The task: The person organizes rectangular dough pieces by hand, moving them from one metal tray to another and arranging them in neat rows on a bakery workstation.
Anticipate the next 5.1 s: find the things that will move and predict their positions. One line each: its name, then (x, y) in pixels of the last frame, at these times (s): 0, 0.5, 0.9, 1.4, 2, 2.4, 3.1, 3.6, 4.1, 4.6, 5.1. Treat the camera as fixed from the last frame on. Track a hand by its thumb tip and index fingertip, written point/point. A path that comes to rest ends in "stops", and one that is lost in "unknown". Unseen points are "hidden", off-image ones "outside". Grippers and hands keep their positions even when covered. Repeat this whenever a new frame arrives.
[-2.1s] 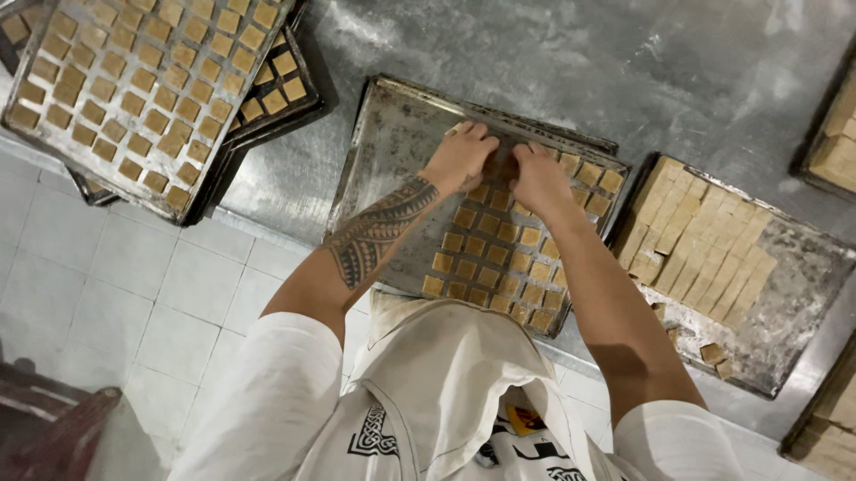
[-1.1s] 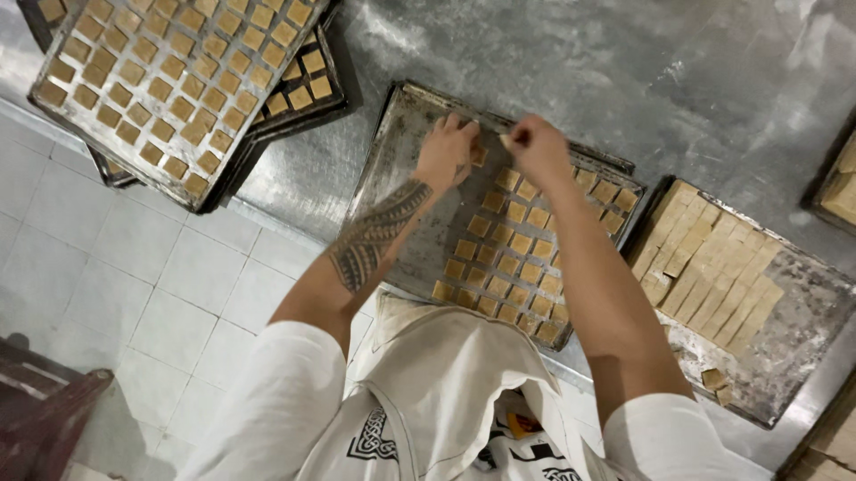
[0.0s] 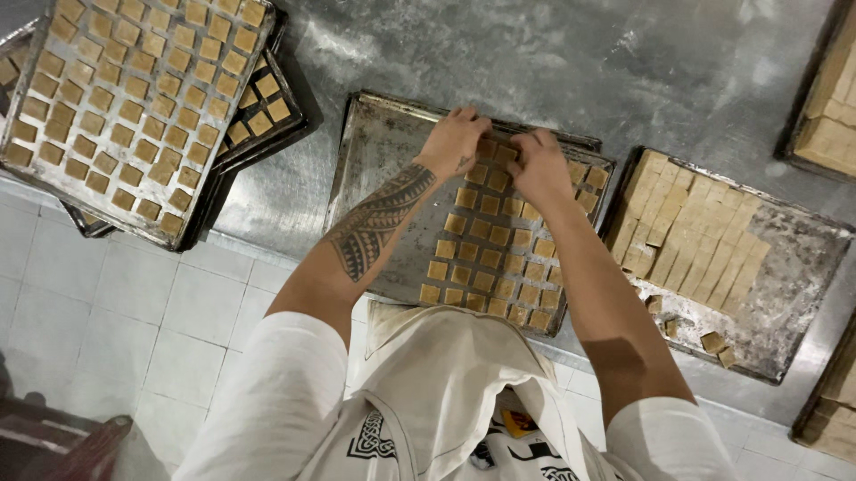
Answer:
small stack of dough squares: hidden hidden hidden hidden hidden (723, 217) (720, 223) (760, 219) (491, 189) (461, 198) (462, 191)
left hand: (466, 149)/(482, 127) (382, 176)/(386, 164) (420, 215)/(416, 204) (452, 210)/(444, 200) (452, 227)/(445, 218) (434, 272)/(427, 261) (442, 270)/(436, 261) (436, 267)/(429, 258) (430, 224)/(428, 211) (446, 185)/(456, 170) (448, 197)/(454, 181)
right hand: (513, 164)/(519, 139) (672, 287)/(683, 286) (705, 298)/(723, 297) (694, 240)/(700, 214) (699, 249)/(701, 226) (715, 239)/(713, 221) (713, 234)/(725, 216) (761, 212)/(763, 208) (492, 194)/(494, 173) (471, 188)/(468, 176) (480, 202)/(479, 192)

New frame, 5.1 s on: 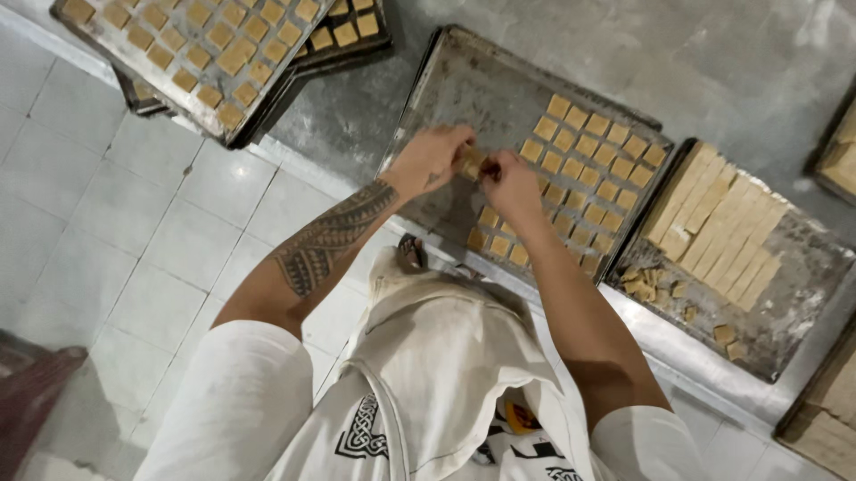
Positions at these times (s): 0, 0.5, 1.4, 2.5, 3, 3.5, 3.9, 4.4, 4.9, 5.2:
small stack of dough squares: (471, 162) (477, 164) (477, 164) (481, 149) (480, 161) (486, 142) (486, 142) (475, 140) stops
tan dough square: hidden (452, 216) (474, 232) (435, 230) stops
tan dough square: hidden (472, 223) (494, 240) (456, 239) stops
tan dough square: hidden hidden hidden hidden (466, 143) (460, 209) (464, 208) (443, 208) stops
tan dough square: hidden hidden hidden hidden (498, 160) (483, 220) (484, 215) (463, 216) stops
tan dough square: hidden hidden hidden hidden hidden hidden hidden hidden (452, 127) (459, 183)
tan dough square: hidden hidden hidden hidden hidden hidden hidden hidden (499, 141) (482, 189)
left hand: (456, 163)/(465, 149) (446, 226)/(453, 203) (463, 236)/(471, 213) (461, 151)/(477, 135) (476, 154)/(466, 150) (457, 221)/(465, 196) (457, 214)/(466, 186) (456, 147)/(467, 121) (459, 138)/(452, 134) (460, 186)/(465, 171)
right hand: (486, 176)/(487, 166) (470, 234)/(475, 207) (493, 247)/(504, 228) (498, 170)/(497, 145) (496, 161)/(503, 156) (482, 229)/(490, 208) (485, 229)/(494, 203) (485, 156)/(488, 131) (493, 148)/(495, 145) (491, 190)/(494, 176)

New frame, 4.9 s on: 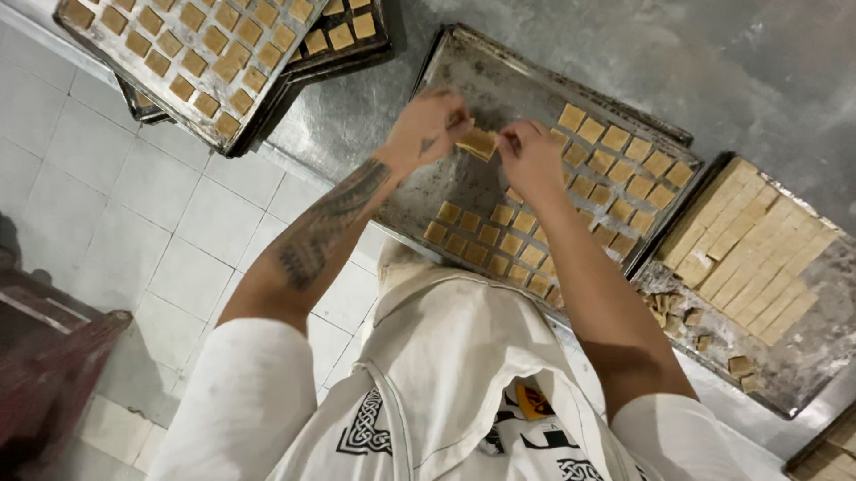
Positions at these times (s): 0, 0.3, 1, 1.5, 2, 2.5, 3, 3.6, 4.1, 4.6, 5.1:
small stack of dough squares: (477, 142) (477, 142) (479, 136) (468, 104) (474, 100) (474, 100) (474, 100) (474, 100) (470, 95) (479, 86) (479, 86)
tan dough square: (459, 123) (465, 182) stops
tan dough square: (508, 140) (489, 188) (482, 194) stops
tan dough square: hidden hidden hidden hidden (464, 119) (479, 157) stops
tan dough square: hidden hidden hidden hidden (501, 131) (502, 167) stops
left hand: (467, 134)/(460, 130) (467, 183)/(472, 168) (453, 146)/(480, 111) (453, 103)/(460, 90) (474, 127)/(474, 115) (467, 164)/(483, 146) (454, 192)/(467, 170) (455, 125)/(463, 102) (453, 91)/(454, 90) (494, 127)/(500, 118) (459, 107)/(476, 83)
right hand: (502, 145)/(505, 142) (499, 188)/(503, 173) (493, 162)/(500, 125) (488, 117)/(485, 97) (510, 130)/(514, 128) (501, 181)/(510, 153) (491, 210)/(500, 185) (495, 166)/(510, 143) (490, 106)/(490, 100) (531, 144)/(536, 135) (508, 129)/(523, 112)

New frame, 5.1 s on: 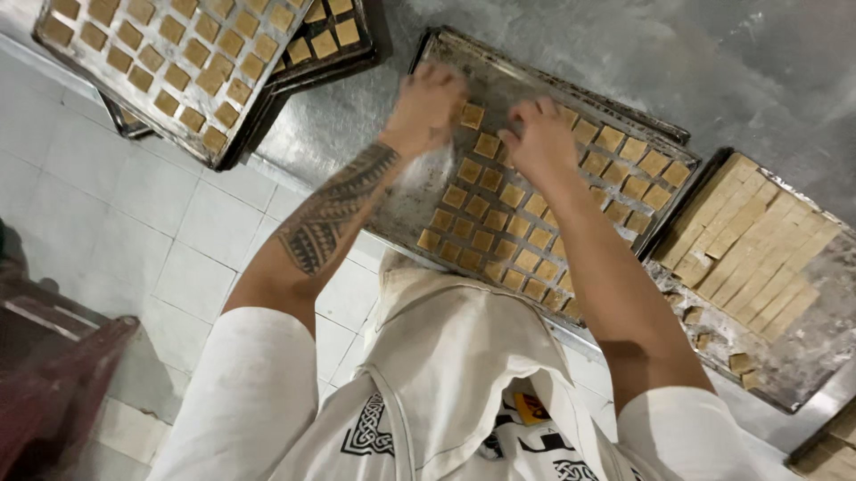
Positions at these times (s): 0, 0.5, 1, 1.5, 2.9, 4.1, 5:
small stack of dough squares: hidden hidden hidden hidden (767, 291) (733, 262) (760, 238)
tan dough square: hidden hidden (548, 124) (533, 166) stops
left hand: (450, 118)/(466, 94) (445, 102)/(446, 88) (499, 110)/(505, 93) (482, 123)/(495, 96) (650, 315)/(659, 279) (445, 306)/(440, 292) (460, 278)/(456, 262)
right hand: (501, 138)/(515, 121) (480, 120)/(481, 107) (533, 134)/(540, 116) (541, 143)/(554, 123) (749, 299)/(769, 277) (719, 276)/(722, 255) (748, 231)/(760, 216)

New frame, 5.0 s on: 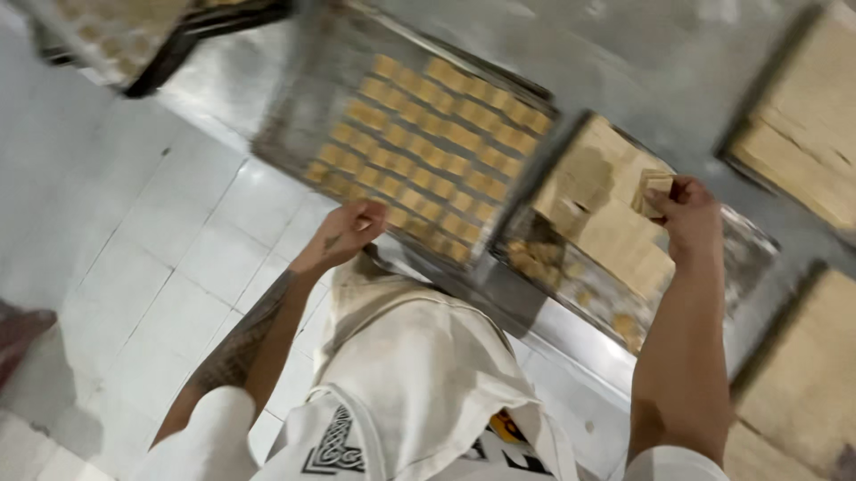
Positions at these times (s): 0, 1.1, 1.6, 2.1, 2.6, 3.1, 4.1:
small stack of dough squares: (653, 194) (395, 92) (373, 86) (350, 80) (382, 89) (394, 104) (411, 108)
left hand: (381, 222)/(380, 210) (374, 85)/(388, 72) (425, 75)/(420, 72) (426, 84)/(436, 63) (367, 85)/(377, 61) (368, 93)/(384, 82) (355, 222)/(368, 198)
right hand: (645, 192)/(656, 180) (410, 101)/(411, 89) (461, 91)/(468, 87) (456, 101)/(466, 79) (406, 105)/(418, 91) (406, 112)/(409, 93) (384, 231)/(394, 208)

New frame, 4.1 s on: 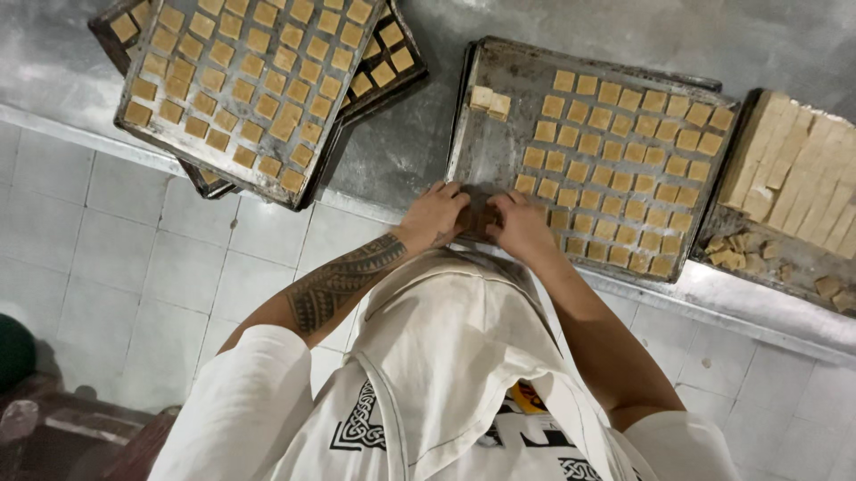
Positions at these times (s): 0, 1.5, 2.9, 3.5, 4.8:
small stack of dough squares: (490, 102) (490, 102) (478, 103) (472, 97) (472, 97)
left hand: (457, 229)/(465, 201) (457, 193)/(468, 164) (454, 117)/(458, 108) (448, 171)/(461, 152) (448, 161)/(457, 137)
right hand: (488, 230)/(493, 205) (489, 199)/(493, 172) (493, 121)/(495, 109) (489, 182)/(488, 155) (484, 166)/(487, 145)

